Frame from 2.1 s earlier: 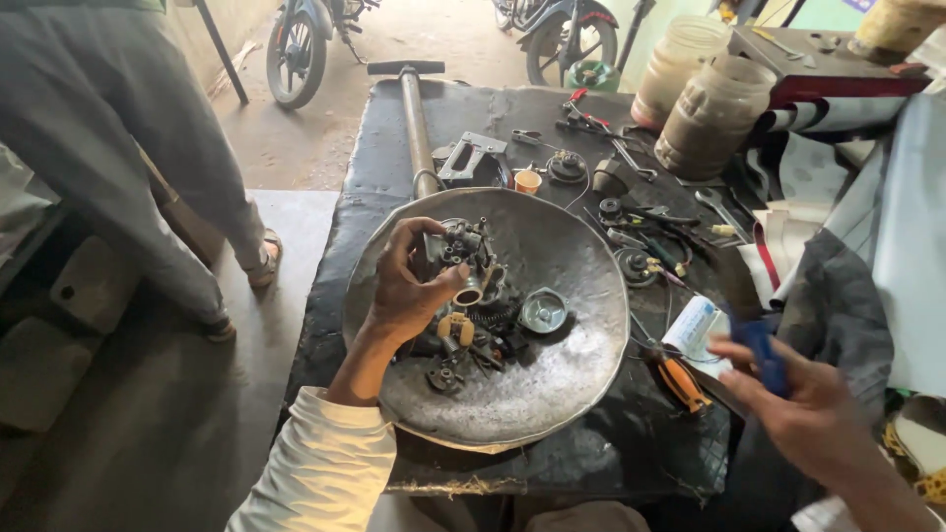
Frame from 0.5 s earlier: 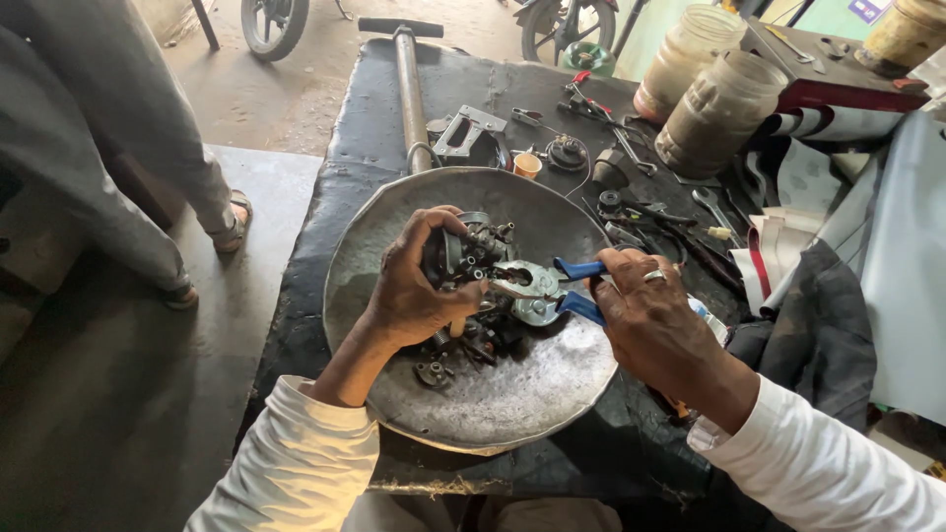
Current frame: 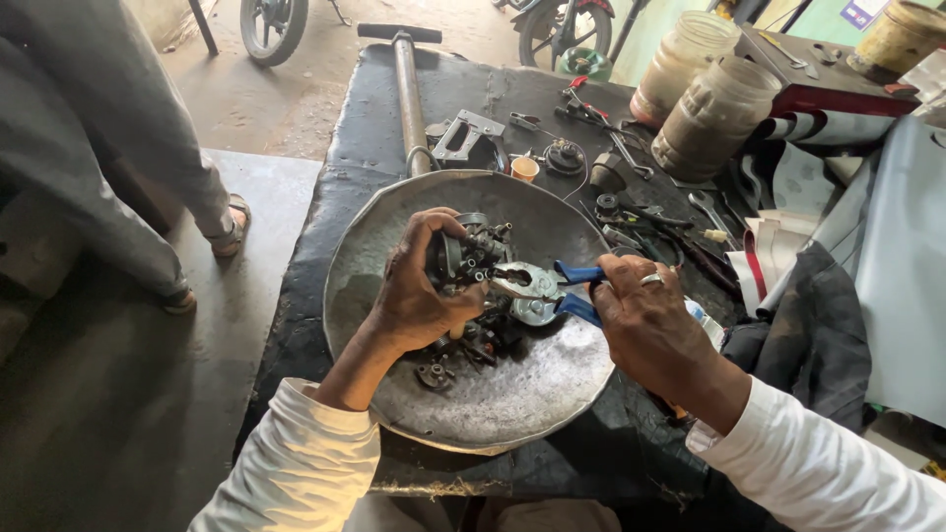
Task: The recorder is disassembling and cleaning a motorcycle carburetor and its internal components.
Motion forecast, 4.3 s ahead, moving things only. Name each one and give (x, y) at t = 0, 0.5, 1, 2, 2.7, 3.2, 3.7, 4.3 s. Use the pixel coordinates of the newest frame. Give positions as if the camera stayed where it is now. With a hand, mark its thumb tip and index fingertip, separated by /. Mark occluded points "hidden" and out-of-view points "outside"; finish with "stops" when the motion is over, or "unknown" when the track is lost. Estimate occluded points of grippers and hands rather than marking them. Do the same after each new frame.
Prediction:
metal carburetor body: (470, 256) (453, 239) (458, 242) (461, 251) (460, 252) (456, 255) (455, 251) (448, 254)
blue-handled pliers: (562, 290) (647, 287) (637, 379) (625, 427) stops
left hand: (479, 291)/(459, 234) (467, 265)/(439, 220) (463, 266)/(439, 218) (475, 283)/(454, 228) (471, 280)/(454, 231) (464, 278)/(455, 231) (465, 274)/(448, 224) (463, 279)/(445, 233)
right hand: (611, 312)/(596, 285) (645, 336)/(668, 295) (618, 402)/(642, 373) (507, 272)/(497, 258) (494, 267)/(497, 258) (487, 272)/(492, 262) (492, 260)/(493, 269) (480, 271)/(479, 260)

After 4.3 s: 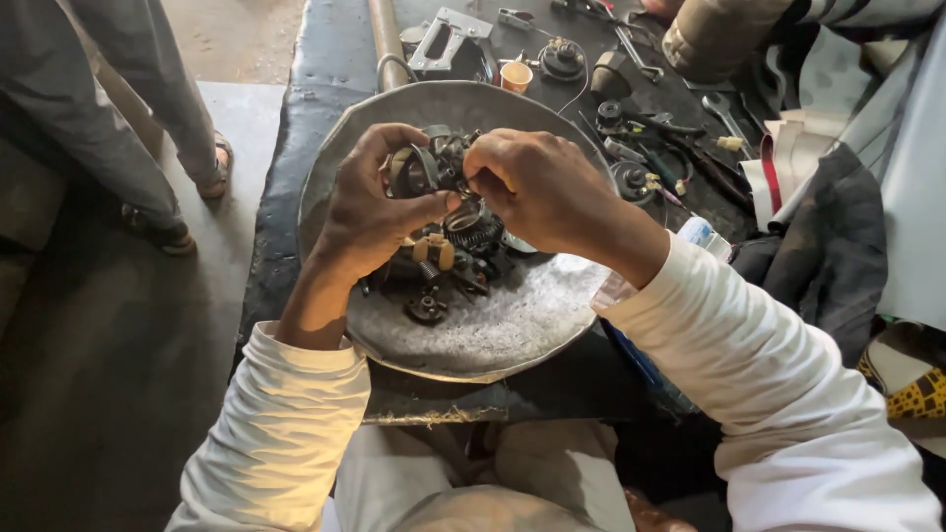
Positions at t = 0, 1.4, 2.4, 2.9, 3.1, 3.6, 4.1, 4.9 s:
metal carburetor body: (436, 170) (423, 184) (442, 166) (434, 184) (425, 181) (420, 179) (333, 135) (365, 163)
small black plastic carburetor fitting: hidden hidden hidden hidden hidden hidden (483, 271) (519, 190)
left hand: (454, 199)/(432, 144) (440, 203)/(416, 153) (409, 170)/(421, 165) (421, 217)/(424, 154) (420, 203)/(419, 150) (411, 198)/(411, 150) (313, 145)/(328, 139) (378, 171)/(354, 131)
right hand: (473, 187)/(472, 175) (466, 196)/(466, 190) (473, 195)/(475, 144) (479, 194)/(475, 188) (472, 204)/(473, 194) (491, 188)/(477, 202) (488, 294)/(467, 248) (546, 176)/(516, 173)

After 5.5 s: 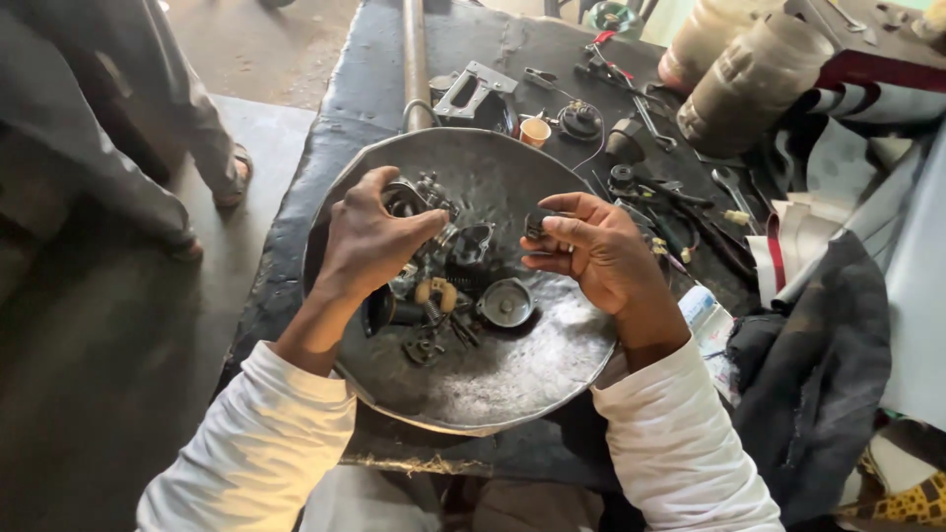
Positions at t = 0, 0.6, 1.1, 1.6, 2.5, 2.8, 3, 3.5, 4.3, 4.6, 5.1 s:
metal carburetor body: (414, 210) (449, 228) (446, 221) stops
small black plastic carburetor fitting: (538, 225) (538, 216) (542, 260) (512, 278) (580, 311) (641, 348) (650, 362) (638, 370) (612, 387) (601, 388) (606, 399)
dark cloth rag: (820, 369) (820, 369) (820, 369) (820, 369) (787, 326) (818, 397) (755, 421) (759, 418) (735, 439) (773, 440) (768, 455)
left hand: (442, 217)/(393, 171) (470, 244)/(421, 175) (536, 265)/(532, 252) (492, 259)/(507, 260) (567, 317)/(569, 305) (631, 357)/(635, 333) (649, 380)/(652, 351) (631, 388)/(630, 357) (614, 406)/(614, 356) (597, 405)/(610, 375) (603, 407)/(617, 382)
right hand: (553, 219)/(545, 203) (556, 211)/(546, 193) (569, 267)/(573, 235) outside (758, 333)/(765, 337) (737, 436)/(745, 432) (670, 393)/(674, 377) (663, 397)/(668, 392) (619, 426)/(630, 411) (633, 423)/(648, 409) (627, 436)/(646, 420)

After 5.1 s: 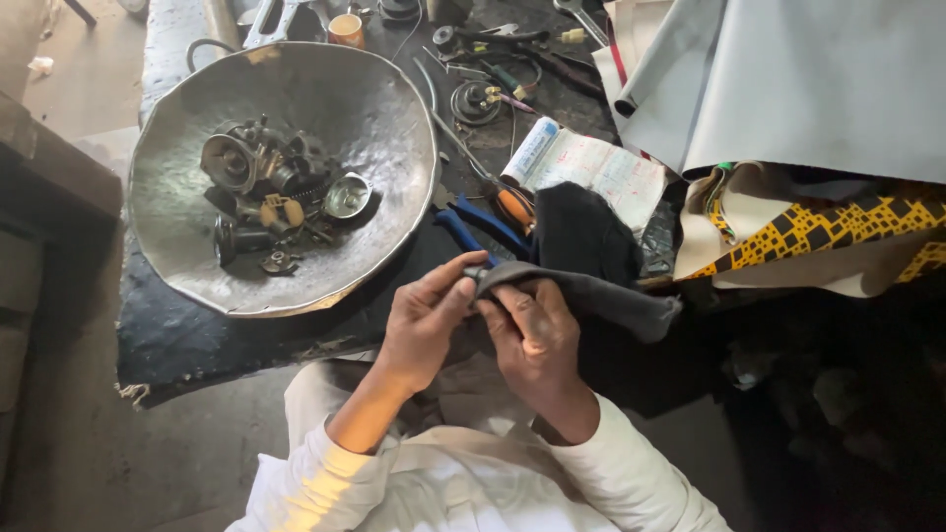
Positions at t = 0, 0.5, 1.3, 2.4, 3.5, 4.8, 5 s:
metal carburetor body: (245, 160) (245, 160) (245, 160) (245, 160) (245, 160) (241, 104) (222, 120)
small black plastic carburetor fitting: (476, 276) (468, 283) (478, 291) (487, 282) (381, 244) (352, 110) (352, 116)
dark cloth rag: (584, 273) (592, 271) (575, 267) (559, 266) (559, 213) stops
left hand: (471, 283)/(486, 258) (444, 278)/(471, 257) (469, 292)/(486, 268) (483, 306)/(480, 273) (411, 249)/(394, 223) (224, 103)/(214, 75) (225, 137)/(196, 96)
right hand: (486, 301)/(496, 281) (542, 296)/(557, 305) (497, 301)/(495, 288) (500, 289)/(500, 278) (405, 292)/(379, 240) (379, 76)/(343, 101) (378, 87)/(348, 104)

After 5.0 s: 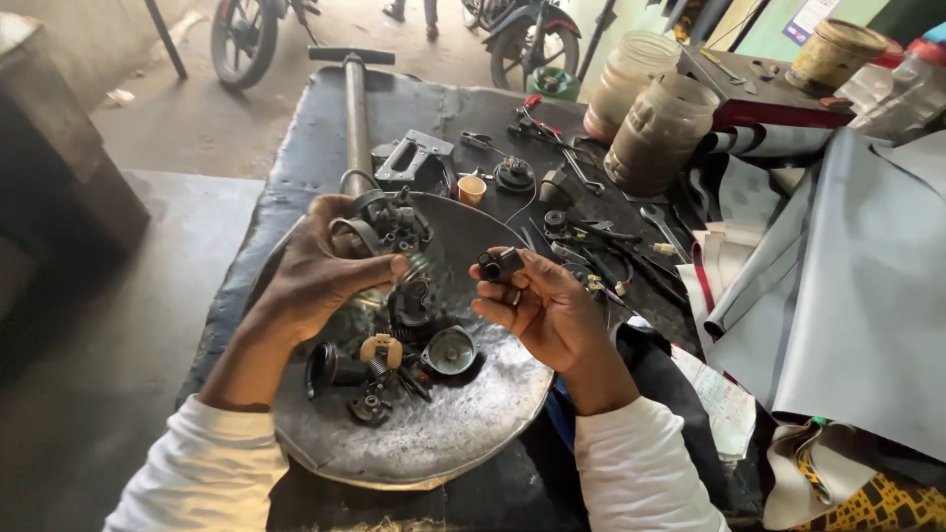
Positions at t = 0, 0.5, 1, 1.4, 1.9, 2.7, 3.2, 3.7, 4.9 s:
metal carburetor body: (387, 239) (353, 251) (375, 257) (392, 268) (387, 279) (400, 291) (397, 297) (392, 299) (371, 261)
small black plastic carburetor fitting: (500, 266) (523, 261) (471, 278) (449, 296) (436, 306) (437, 307) (433, 305) (419, 292) hidden
left hand: (396, 259)/(368, 211) (392, 287)/(339, 224) (402, 309)/(362, 228) (416, 327)/(376, 234) (415, 334)/(382, 239) (406, 298)/(401, 261) (403, 281)/(400, 285) (404, 273)/(401, 276) (328, 232)/(382, 247)
right hand: (534, 252)/(498, 255) (550, 258)/(529, 242) (493, 294)/(486, 262) (454, 325)/(460, 276) (441, 332)/(441, 290) (433, 338)/(437, 284) (436, 333)/(435, 283) (420, 322)/(419, 267) (410, 306)/(397, 313)

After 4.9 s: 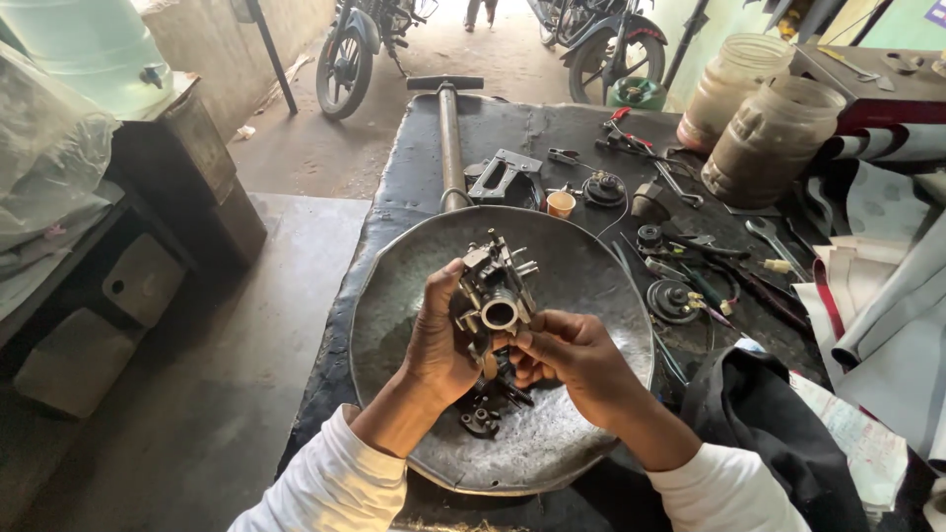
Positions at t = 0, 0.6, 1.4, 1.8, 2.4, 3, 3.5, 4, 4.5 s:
metal carburetor body: (494, 291) (496, 294) (513, 291) (522, 296) (532, 300) (524, 305) stops
small black plastic carburetor fitting: hidden hidden (498, 262) (498, 270) (501, 295) (491, 309) stops
left hand: (453, 264)/(499, 277) (455, 262)/(503, 274) (472, 270)/(500, 248) (474, 277)/(505, 255) (497, 321)/(501, 252) (514, 338)/(520, 265) (514, 339)/(518, 272) stops
right hand: (526, 333)/(510, 339) (520, 350)/(508, 337) (569, 314)/(554, 320) (582, 305)/(567, 311) (590, 300)/(579, 300) (586, 303)/(576, 304) stops

